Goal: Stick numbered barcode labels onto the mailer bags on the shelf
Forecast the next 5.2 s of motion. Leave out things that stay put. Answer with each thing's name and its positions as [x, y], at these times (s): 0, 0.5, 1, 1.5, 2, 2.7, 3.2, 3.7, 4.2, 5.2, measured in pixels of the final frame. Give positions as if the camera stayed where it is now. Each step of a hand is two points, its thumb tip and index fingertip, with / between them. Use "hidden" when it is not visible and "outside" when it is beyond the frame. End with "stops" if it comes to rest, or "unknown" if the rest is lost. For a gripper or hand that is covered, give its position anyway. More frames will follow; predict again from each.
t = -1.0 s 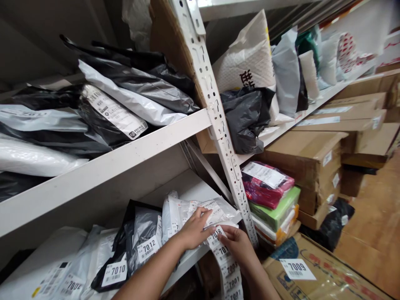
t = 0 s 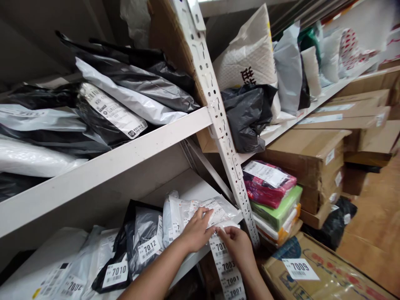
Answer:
strip of numbered barcode labels: [228, 271] [231, 274] [239, 269] [248, 265] [245, 264] [245, 264] [237, 267] [238, 269] [241, 272] [263, 267]
small white mailer bag (7018): [220, 212] [221, 213] [219, 216] [214, 217] [212, 214] [203, 217] [199, 210] [198, 210] [199, 210] [200, 215]
barcode label 7019: [221, 248] [223, 249] [230, 242] [237, 234] [236, 232] [243, 231] [224, 230] [221, 228] [223, 228] hidden
left hand: [216, 227]/[214, 210] [215, 227]/[214, 210] [212, 229]/[216, 221] [209, 235]/[216, 231] [212, 232]/[216, 231] [231, 238]/[232, 233] [219, 219]/[222, 223] [220, 223]/[219, 222] [220, 227]/[219, 223] [232, 235]/[228, 217]
right hand: [218, 228]/[221, 237] [220, 235]/[226, 248] unknown

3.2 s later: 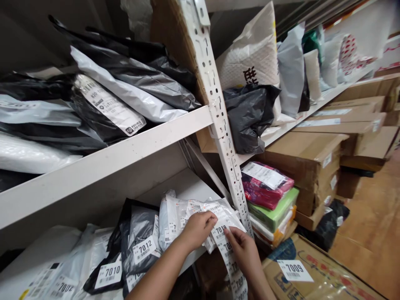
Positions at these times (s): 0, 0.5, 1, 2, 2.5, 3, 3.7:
strip of numbered barcode labels: [233, 268] [233, 271] [237, 273] [258, 269] [261, 270] [271, 272] [240, 298]
small white mailer bag (7018): [196, 210] [195, 210] [195, 210] [197, 215] [189, 211] [190, 213] [192, 217]
small white mailer bag (7019): [225, 217] [226, 218] [226, 218] [226, 216] [220, 215] [216, 213] [208, 215]
left hand: [216, 220]/[219, 224] [216, 224]/[215, 223] [216, 227]/[215, 224] [228, 236]/[225, 218] [213, 238]/[215, 211] [219, 230]/[208, 203] [234, 258]/[232, 252]
right hand: [223, 228]/[223, 235] [224, 233]/[228, 245] [228, 234]/[242, 253] [247, 230]/[260, 250] [254, 228]/[265, 248] [275, 229]/[281, 239] [242, 265]/[242, 259]

